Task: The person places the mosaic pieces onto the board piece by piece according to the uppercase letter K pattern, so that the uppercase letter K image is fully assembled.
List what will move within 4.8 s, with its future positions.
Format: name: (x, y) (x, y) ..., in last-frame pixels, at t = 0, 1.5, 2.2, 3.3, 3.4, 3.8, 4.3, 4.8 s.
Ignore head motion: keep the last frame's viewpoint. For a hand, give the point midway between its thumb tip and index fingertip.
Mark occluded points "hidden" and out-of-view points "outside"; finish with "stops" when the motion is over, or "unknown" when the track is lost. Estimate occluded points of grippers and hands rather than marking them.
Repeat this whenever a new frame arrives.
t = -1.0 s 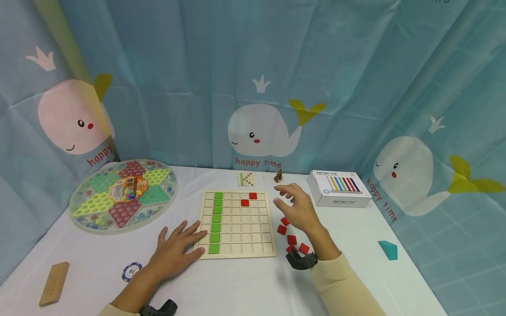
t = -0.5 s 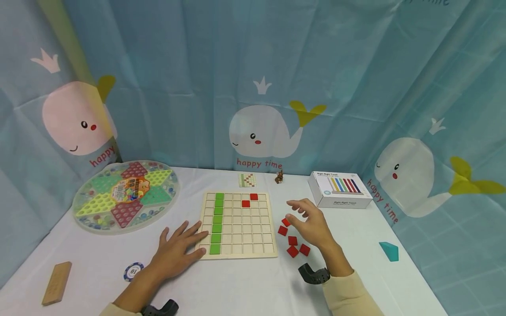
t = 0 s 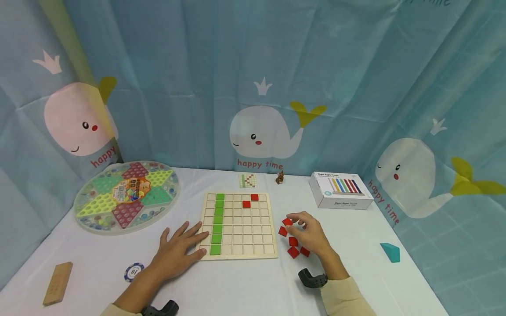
red square mosaic tile: (283, 232) (285, 215) (258, 199) (238, 211) stops
right hand: (282, 224) (280, 217) (253, 201) (232, 211) (232, 211) (231, 212) (235, 209) (248, 207)

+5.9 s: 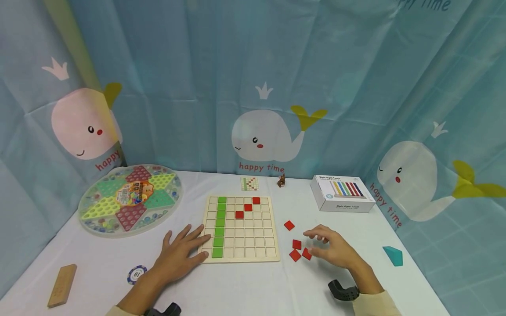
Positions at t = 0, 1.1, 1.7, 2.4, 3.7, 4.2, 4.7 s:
red square mosaic tile: (307, 254) (309, 254) (313, 234) (289, 218) (233, 218) (230, 221) (230, 222)
right hand: (301, 244) (304, 259) (307, 238) (283, 222) (226, 220) stops

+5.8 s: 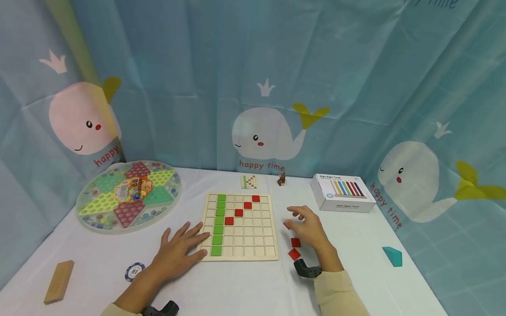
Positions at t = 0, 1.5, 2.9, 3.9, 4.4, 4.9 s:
red square mosaic tile: (287, 225) (286, 209) (238, 228) stops
right hand: (282, 217) (281, 212) (232, 227) (237, 223) (264, 228) (287, 248)

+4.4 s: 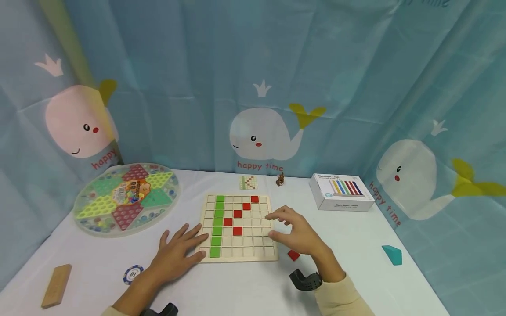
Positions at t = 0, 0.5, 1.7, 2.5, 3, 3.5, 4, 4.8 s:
red square mosaic tile: (293, 255) (293, 255) (289, 234) (260, 229) (249, 236) (248, 240) stops
right hand: (262, 228) (287, 248) (283, 239) (252, 232) (242, 239) (241, 243) (246, 236) (285, 227)

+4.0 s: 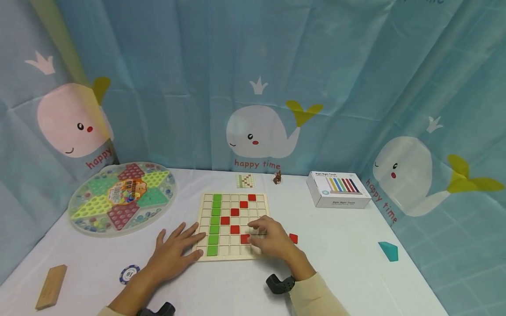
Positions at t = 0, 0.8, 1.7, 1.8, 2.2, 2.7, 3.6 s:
red square mosaic tile: (294, 238) (294, 238) (293, 236) (293, 237) (295, 229) (281, 230) hidden
right hand: (243, 234) (283, 225) (289, 240) (290, 240) (292, 234) (277, 234) unknown

